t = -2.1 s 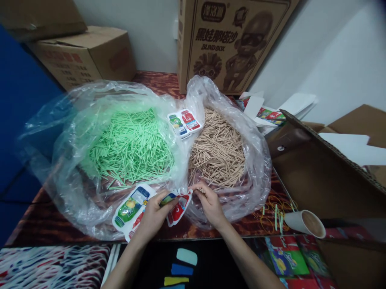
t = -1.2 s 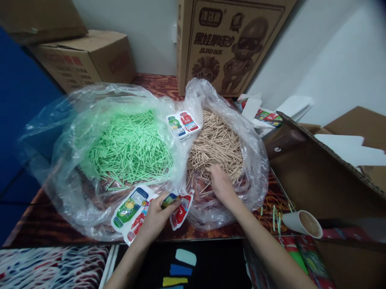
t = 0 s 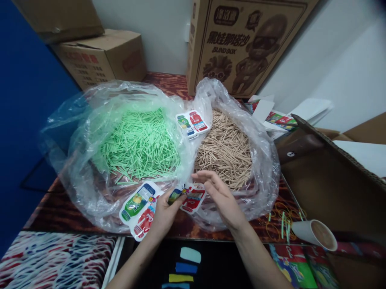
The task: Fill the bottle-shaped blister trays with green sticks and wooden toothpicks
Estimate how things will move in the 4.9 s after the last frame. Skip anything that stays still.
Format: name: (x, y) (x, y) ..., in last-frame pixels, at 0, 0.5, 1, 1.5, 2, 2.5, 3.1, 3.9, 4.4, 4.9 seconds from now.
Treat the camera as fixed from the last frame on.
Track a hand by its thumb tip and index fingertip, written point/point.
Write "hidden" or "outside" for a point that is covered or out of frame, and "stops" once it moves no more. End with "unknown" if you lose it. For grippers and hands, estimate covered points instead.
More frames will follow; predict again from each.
green and red twin-bottle pack: (186, 197) (159, 200) (104, 170) (107, 169) stops
bunch of green sticks: hidden hidden hidden hidden hidden hidden (169, 138) (168, 165) (172, 160) (173, 166)
left hand: (185, 196)/(185, 196) (151, 197)/(151, 193) (104, 170)/(101, 169) (104, 173)/(93, 168) (160, 189)/(160, 176) (191, 204)/(190, 179) (183, 206)/(184, 185) (164, 173)/(166, 170) (167, 166)/(167, 176) (157, 164)/(159, 160)
right hand: (203, 183)/(197, 178) (192, 180)/(187, 182) (166, 156)/(159, 158) (156, 140)/(153, 141) (156, 138)/(153, 139) (159, 142)/(156, 145) (168, 139)/(171, 141) (166, 152)/(165, 157) (168, 154)/(169, 154) (168, 170)/(167, 170)

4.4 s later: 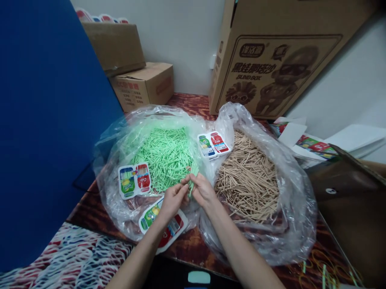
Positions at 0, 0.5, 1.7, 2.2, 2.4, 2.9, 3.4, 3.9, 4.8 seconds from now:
green and red twin-bottle pack: (162, 222) (162, 222) (160, 212) (164, 215) (164, 215) (161, 215) (162, 216) (162, 211) (194, 214)
bunch of green sticks: (192, 180) (193, 186) (191, 210) (194, 206) (193, 194) (196, 182) (196, 183) (198, 186) (205, 172)
left hand: (187, 185)/(185, 195) (178, 182)/(180, 178) (172, 208)/(175, 206) (161, 204)/(156, 196) (159, 199)/(154, 201) (154, 200)/(154, 200) (154, 203)/(151, 206) (155, 199)/(153, 201) (187, 200)/(189, 205)
right hand: (189, 173)/(189, 173) (188, 189)/(187, 189) (187, 209)/(183, 211) (188, 205)/(184, 208) (189, 196)/(185, 196) (191, 181)/(189, 181) (192, 182)/(189, 183) (193, 185)/(190, 185) (206, 166)/(203, 170)

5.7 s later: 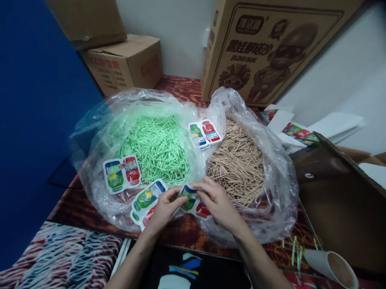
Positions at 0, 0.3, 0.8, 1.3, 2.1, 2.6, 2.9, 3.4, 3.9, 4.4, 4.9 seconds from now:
green and red twin-bottle pack: (194, 201) (195, 204) (197, 208) (196, 203) (197, 203) (228, 197) (192, 180) (187, 184) (185, 187) (187, 189) (198, 200)
bunch of wooden toothpicks: hidden hidden hidden (246, 170) (240, 178) (227, 189) (219, 196) (218, 199) (217, 200) (218, 201) (223, 196)
left hand: (187, 198)/(188, 192) (191, 204)/(189, 200) (197, 204)/(197, 208) (202, 202)/(199, 208) (202, 201)/(197, 204) (228, 193)/(230, 185) (201, 181)/(200, 178) (195, 186)/(194, 183) (192, 189)/(191, 186) (193, 190)/(191, 188) (200, 198)/(198, 203)
right hand: (198, 191)/(188, 188) (200, 197)/(196, 202) (204, 199)/(212, 210) (243, 171)/(238, 174) (237, 173)/(237, 176) (216, 192)/(216, 199) (219, 194)/(215, 195) (218, 195)/(213, 196) (217, 196)/(212, 196) (217, 196)/(212, 196) (226, 188)/(223, 187)

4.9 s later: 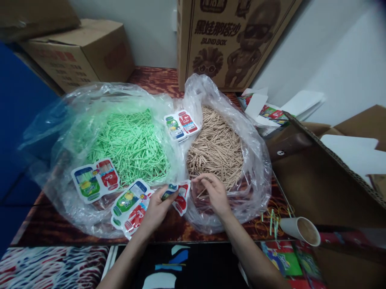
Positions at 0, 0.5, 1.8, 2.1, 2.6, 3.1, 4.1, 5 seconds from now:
green and red twin-bottle pack: (177, 194) (181, 197) (165, 196) (156, 204) (94, 179) (88, 180) (90, 182) (90, 182)
bunch of wooden toothpicks: (201, 186) (195, 174) hidden hidden hidden hidden hidden hidden
bunch of green sticks: hidden hidden hidden hidden hidden (162, 160) (152, 171) (162, 196)
left hand: (179, 192)/(178, 197) (182, 193)/(181, 196) (170, 199)/(168, 204) (159, 202)/(163, 203) (79, 170)/(70, 166) (93, 180)/(90, 172) (151, 147)/(156, 151) (131, 189)/(135, 185)
right hand: (203, 178)/(200, 178) (196, 167)/(195, 167) (162, 199)/(158, 198) (155, 206)/(146, 199) (155, 172)/(155, 164) (160, 167)/(158, 167) (146, 167)/(152, 170) (158, 198)/(154, 197)

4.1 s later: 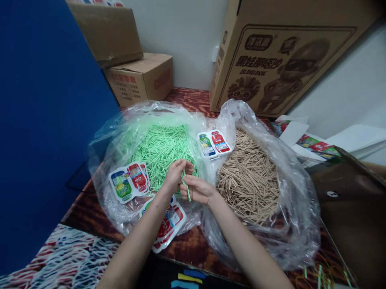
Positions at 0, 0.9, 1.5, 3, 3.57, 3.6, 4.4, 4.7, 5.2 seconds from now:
green and red twin-bottle pack: (166, 220) (164, 217) (164, 217) (195, 225) (197, 213) (196, 214) (200, 216) (203, 217) (205, 222)
bunch of green sticks: (186, 184) (190, 211) (192, 212) (204, 185) (192, 197) (192, 197) hidden hidden hidden
left hand: (188, 160)/(191, 165) (164, 197)/(167, 193) (157, 203)/(157, 202) (184, 207)/(187, 211) (186, 201)/(190, 199) (186, 202)/(190, 199) (200, 213)/(202, 212) (210, 217)/(208, 216) (210, 218)/(209, 217)
right hand: (183, 179)/(185, 182) (186, 212)/(183, 210) (187, 211)/(182, 213) (203, 180)/(201, 181) (198, 203)/(192, 194) (197, 204)/(191, 196) (210, 208)/(214, 219) (211, 208)/(217, 222) (252, 180)/(251, 180)

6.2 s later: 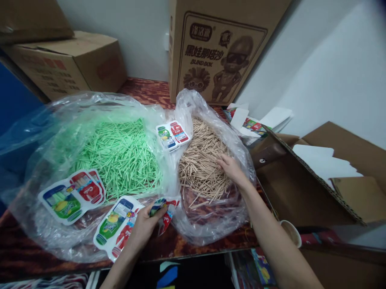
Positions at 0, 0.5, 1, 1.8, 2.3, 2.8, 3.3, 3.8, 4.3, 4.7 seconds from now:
green and red twin-bottle pack: (163, 212) (165, 212) (164, 205) (182, 200) (153, 201) (149, 204) (147, 205) (148, 205) (147, 205) (156, 210)
bunch of wooden toothpicks: hidden (217, 172) (219, 172) (191, 219) (189, 201) (195, 194) (188, 200) stops
left hand: (168, 208)/(166, 211) (169, 208)/(167, 211) (168, 203)/(167, 203) (184, 202)/(184, 201) (158, 197)/(158, 192) (155, 201)/(155, 196) (154, 201)/(153, 196) (155, 202)/(154, 196) (154, 201)/(152, 196) (159, 205)/(160, 203)
right hand: (217, 160)/(221, 165) (218, 174)/(214, 176) (215, 167)/(216, 171) (182, 217)/(184, 218) (190, 208)/(187, 201) (192, 193)/(191, 191) (187, 196)/(183, 199) (187, 197)/(182, 200) (186, 198)/(182, 199) (185, 199)/(179, 201)

